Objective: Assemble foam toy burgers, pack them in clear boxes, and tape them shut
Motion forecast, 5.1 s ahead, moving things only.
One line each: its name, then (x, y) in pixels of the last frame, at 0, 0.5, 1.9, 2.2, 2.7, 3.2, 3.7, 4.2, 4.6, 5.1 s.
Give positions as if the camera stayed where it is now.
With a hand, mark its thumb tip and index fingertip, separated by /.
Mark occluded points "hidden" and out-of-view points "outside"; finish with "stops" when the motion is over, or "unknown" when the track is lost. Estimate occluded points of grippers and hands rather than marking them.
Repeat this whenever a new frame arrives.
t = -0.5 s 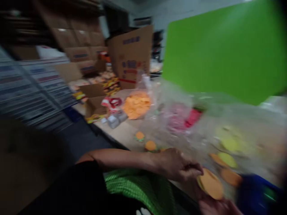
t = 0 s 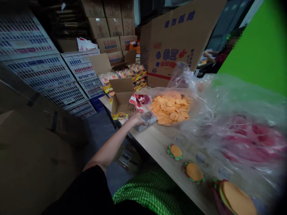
foam toy burger: outside (199, 172) (188, 160) (188, 158) (189, 162) (189, 161) (190, 162) (192, 166) (190, 165) (190, 160)
clear plastic clamshell box: hidden (147, 117) (186, 164) (187, 162) (188, 163) (192, 156) (192, 160) (193, 164) (192, 163) (191, 155)
left hand: (147, 125)/(143, 114) (147, 128)/(145, 112) (178, 147)/(190, 155) (184, 167)/(191, 152) (184, 172)/(191, 154) (187, 170)/(193, 153) (191, 176)/(194, 155) (191, 159)/(197, 158) (188, 157)/(193, 158) (193, 170)/(192, 154)

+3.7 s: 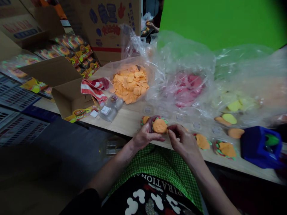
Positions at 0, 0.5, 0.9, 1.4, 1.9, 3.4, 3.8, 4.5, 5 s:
foam toy burger: (159, 126) (161, 128) (160, 128) (158, 125) (161, 129) (162, 122) (169, 128) (169, 129) (156, 161)
clear plastic clamshell box: (160, 124) (161, 126) (160, 126) (158, 120) (162, 122) (161, 120) (170, 127) (169, 128) (156, 159)
left hand: (163, 137)/(161, 118) (159, 124)/(163, 120) (157, 123)/(160, 121) (163, 131)/(159, 118) (164, 136)/(162, 123) (167, 121)/(158, 113) (182, 136)/(171, 121) (171, 123)/(171, 125) (157, 149)/(156, 150)
right hand: (170, 130)/(168, 130) (176, 133)/(163, 121) (178, 132)/(169, 120) (175, 142)/(166, 126) (177, 113)/(175, 98) (171, 128)/(171, 135) (179, 114)/(173, 121) (176, 116)/(171, 124) (163, 146)/(158, 150)

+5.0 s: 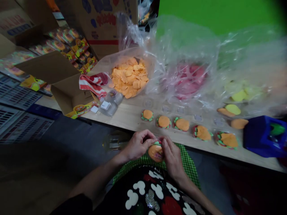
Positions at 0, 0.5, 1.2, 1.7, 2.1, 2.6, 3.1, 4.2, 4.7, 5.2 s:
foam toy burger: (156, 152) (158, 165) (160, 164) (170, 139) (173, 116) (199, 121) (210, 128) (194, 118) (176, 111) (172, 111)
clear plastic clamshell box: (156, 151) (158, 164) (160, 162) (171, 140) (173, 116) (199, 121) (210, 128) (194, 119) (176, 112) (172, 111)
piece of clear tape: hidden hidden hidden hidden hidden hidden hidden (264, 158) (186, 119) (180, 109)
left hand: (157, 141)/(157, 142) (158, 154)/(158, 157) (156, 157)/(153, 156) (171, 136)/(169, 129) (181, 119)/(169, 110) (203, 120)/(192, 112) (217, 128)/(205, 119) (193, 116)/(192, 113) (178, 112)/(172, 105) (174, 111)/(167, 105)
right hand: (163, 138)/(158, 142) (159, 155)/(161, 162) (166, 155)/(170, 164) (170, 124)/(177, 131) (184, 120)/(184, 128) (278, 141)/(271, 139) (280, 143)/(285, 146) (256, 147)/(258, 152) (187, 122)/(185, 118) (179, 122)/(178, 108)

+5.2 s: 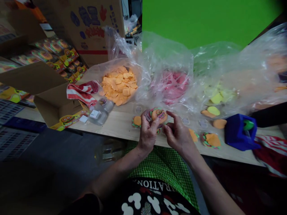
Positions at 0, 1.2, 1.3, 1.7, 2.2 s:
foam toy burger: (158, 116) (155, 114) (155, 115) (147, 113) (142, 117)
clear plastic clamshell box: (158, 116) (155, 114) (155, 115) (147, 113) (143, 118)
left hand: (159, 117)/(154, 111) (155, 113)/(153, 111) (157, 116)/(151, 111) (147, 113)/(142, 111) unknown
right hand: (165, 126)/(165, 113) (167, 125)/(165, 130) (166, 121)/(164, 126) (160, 119)/(158, 123) (148, 120)/(150, 127)

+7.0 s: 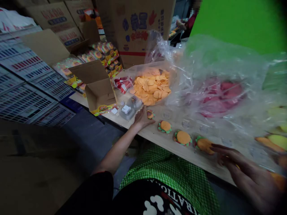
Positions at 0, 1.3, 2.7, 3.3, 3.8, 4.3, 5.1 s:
foam toy burger in clear box: (165, 127) hidden (176, 136) (178, 133) (187, 140) (191, 138) (186, 142)
left hand: (154, 122)/(146, 105) (165, 117)/(158, 117) (191, 141)/(182, 132) (190, 134)/(181, 127) (187, 129)/(184, 130) (190, 135)/(181, 131) (185, 131)/(183, 134)
right hand: (225, 158)/(214, 152) (170, 136)/(160, 125) (188, 132)/(191, 140) (191, 132)/(188, 140) (196, 126)/(190, 132) (201, 126)/(198, 134) (197, 130)/(192, 137)

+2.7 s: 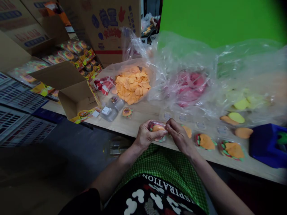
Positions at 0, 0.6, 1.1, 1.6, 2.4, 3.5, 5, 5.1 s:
foam toy burger in clear box: (158, 130) (159, 127) (167, 131) (171, 129) (167, 133) (168, 175) (165, 177) (164, 178)
left hand: (168, 132)/(162, 125) (167, 126)/(160, 121) (165, 122)/(163, 123) (167, 127)/(161, 124) (164, 124)/(163, 126) (170, 164)/(171, 166) (164, 166)/(164, 169) (164, 166)/(163, 169)
right hand: (166, 124)/(170, 131) (168, 124)/(168, 131) (172, 117)/(169, 123) (177, 116)/(176, 124) (174, 121)/(171, 128) (172, 167)/(177, 175) (167, 170)/(169, 174) (166, 170)/(169, 174)

